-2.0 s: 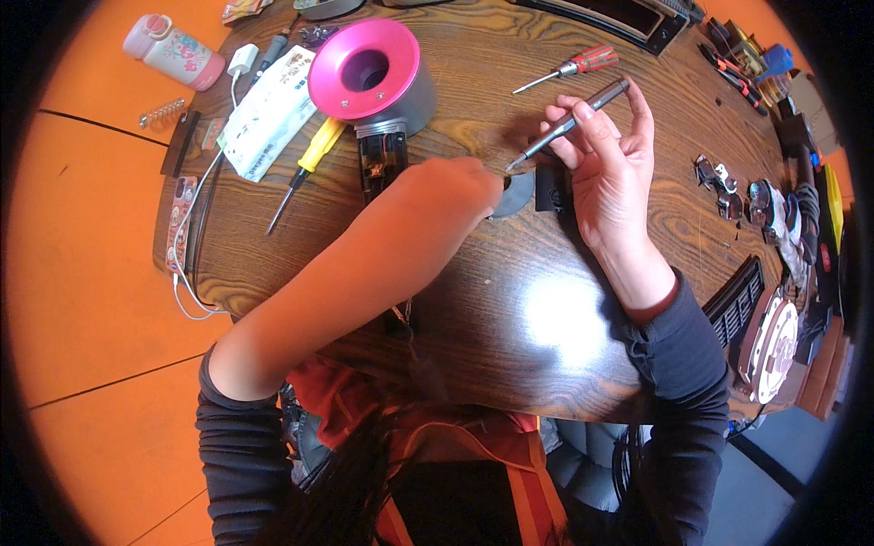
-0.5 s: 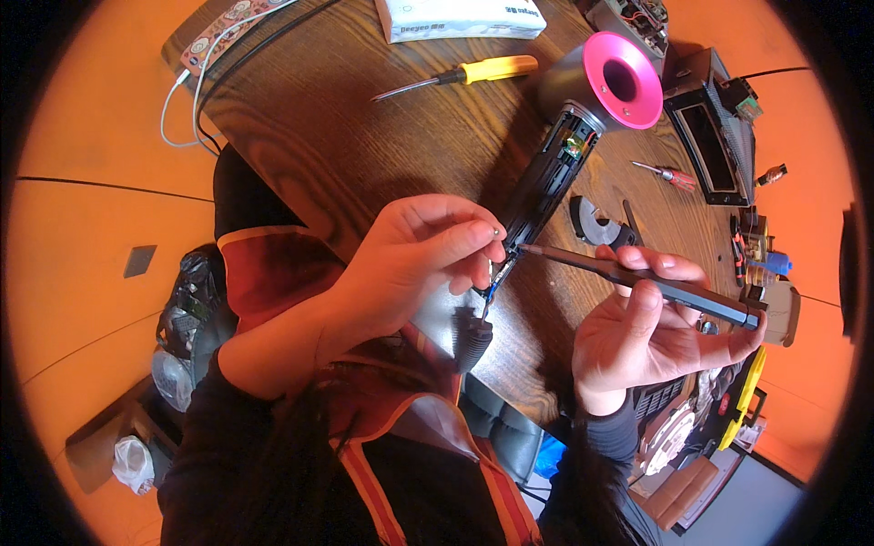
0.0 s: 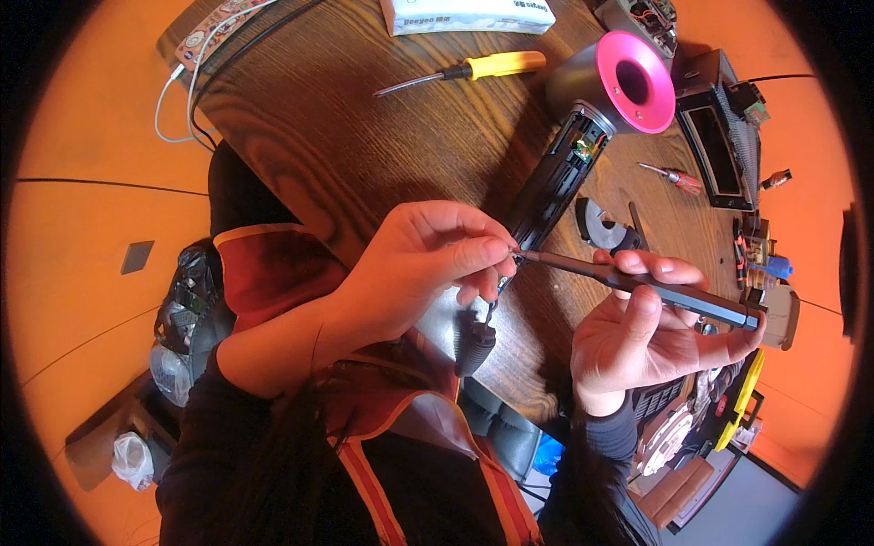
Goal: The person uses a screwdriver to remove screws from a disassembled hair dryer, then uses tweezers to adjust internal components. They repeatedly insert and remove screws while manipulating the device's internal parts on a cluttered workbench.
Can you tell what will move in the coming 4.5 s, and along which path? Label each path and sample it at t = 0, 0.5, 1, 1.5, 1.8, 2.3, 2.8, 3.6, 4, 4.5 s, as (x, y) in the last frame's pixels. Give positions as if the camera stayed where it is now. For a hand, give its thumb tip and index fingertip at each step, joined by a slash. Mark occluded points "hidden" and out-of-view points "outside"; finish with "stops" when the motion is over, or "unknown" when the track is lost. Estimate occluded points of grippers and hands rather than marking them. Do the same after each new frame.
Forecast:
gray metal precision screwdriver: (641, 302) (631, 313) (555, 379) (554, 375) (531, 376) (525, 373) (506, 380) (506, 361) (566, 341) (584, 331)
tiny screw: (516, 253) (508, 263) hidden hidden hidden hidden hidden hidden hidden (501, 190)
left hand: (497, 244)/(506, 245) (490, 261)/(495, 258) (457, 289)/(481, 267) (463, 289)/(491, 257) (475, 280)/(497, 252) (487, 267)/(506, 242) (484, 281)/(514, 244) (484, 283)/(511, 237) (481, 241)/(508, 195) (472, 199)/(489, 176)

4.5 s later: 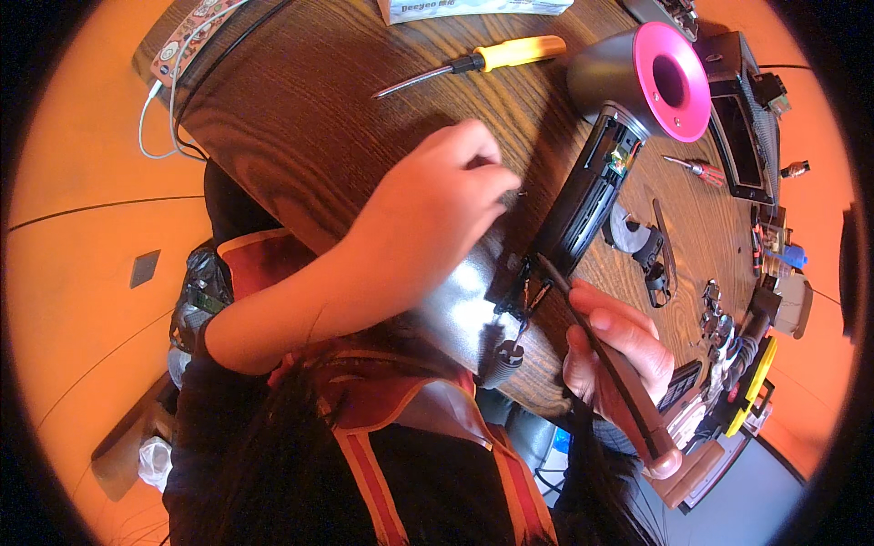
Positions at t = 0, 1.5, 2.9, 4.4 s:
gray and pink hair dryer: (610, 153) (610, 153) (610, 153) (635, 171)
gray metal precision screwdriver: (609, 358) (664, 315) (427, 343) (658, 351)
tiny screw: (522, 194) (544, 267) hidden hidden
left hand: (490, 203)/(509, 179) (530, 271)/(533, 259) (499, 266)/(515, 241) (613, 218)/(601, 203)
right hand: (545, 346)/(594, 319) (641, 336)/(741, 321) (412, 383)/(343, 432) (614, 340)/(697, 345)

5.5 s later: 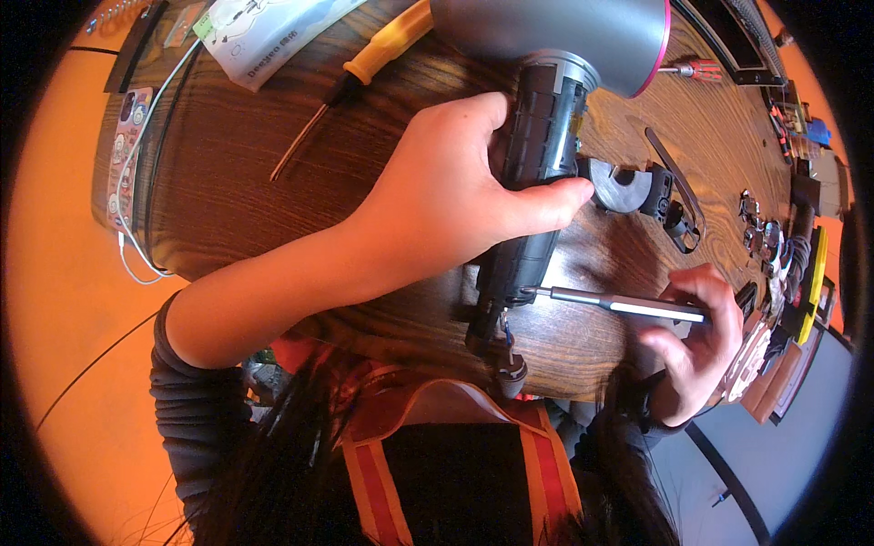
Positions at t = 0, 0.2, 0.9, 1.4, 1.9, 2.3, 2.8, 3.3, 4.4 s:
gray and pink hair dryer: (546, 130) (544, 128) (550, 129) (547, 118) (518, 112) (519, 111) (518, 110) (526, 126) (522, 127)
gray metal precision screwdriver: (621, 304) (621, 313) (612, 332) (600, 331) (604, 338) (605, 334) (600, 323) (603, 322) (605, 314)
left hand: (549, 198)/(538, 154) (544, 195)/(533, 152) (576, 203)/(527, 173) (580, 162)/(568, 121) (569, 153)/(549, 137) (570, 160)/(548, 122) (567, 161)/(546, 121) (569, 180)/(550, 121) (570, 174)/(547, 123)
right hand: (641, 350)/(677, 299) (630, 355)/(661, 303) (621, 367)/(655, 335) (604, 362)/(639, 320) (601, 371)/(623, 337) (603, 368)/(626, 334) (591, 353)/(616, 319) (583, 339)/(613, 310) (583, 339)/(613, 303)

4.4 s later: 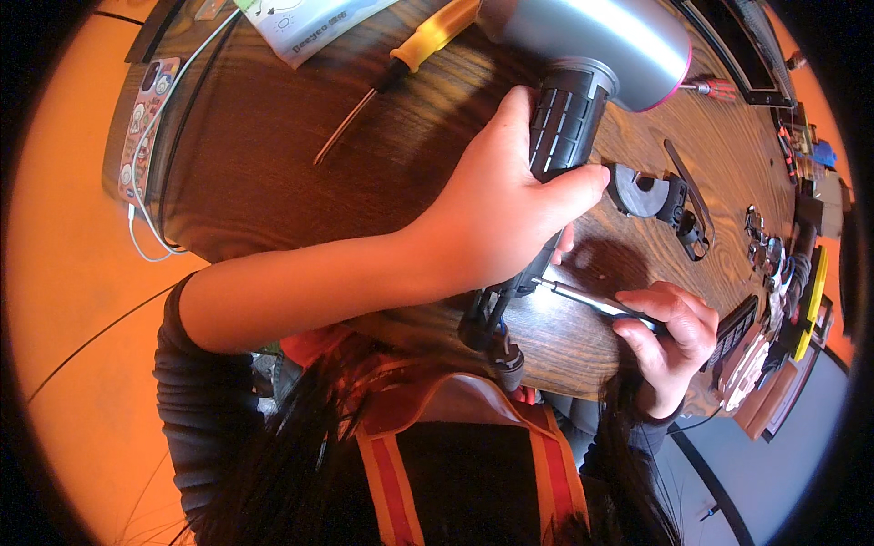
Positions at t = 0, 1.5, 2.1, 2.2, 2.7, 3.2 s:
gray metal precision screwdriver: (621, 313) (606, 309) (598, 309) (598, 309) (599, 313) (599, 305)
left hand: (599, 176)/(578, 128) (597, 176)/(580, 134) (599, 173)/(577, 141) (601, 173)/(579, 144) (600, 177)/(578, 141) (601, 158)/(579, 142)
right hand: (600, 337)/(630, 302) (604, 322)/(617, 306) (606, 322)/(615, 309) (606, 327)/(617, 313) (595, 327)/(605, 306) (601, 331)/(600, 303)

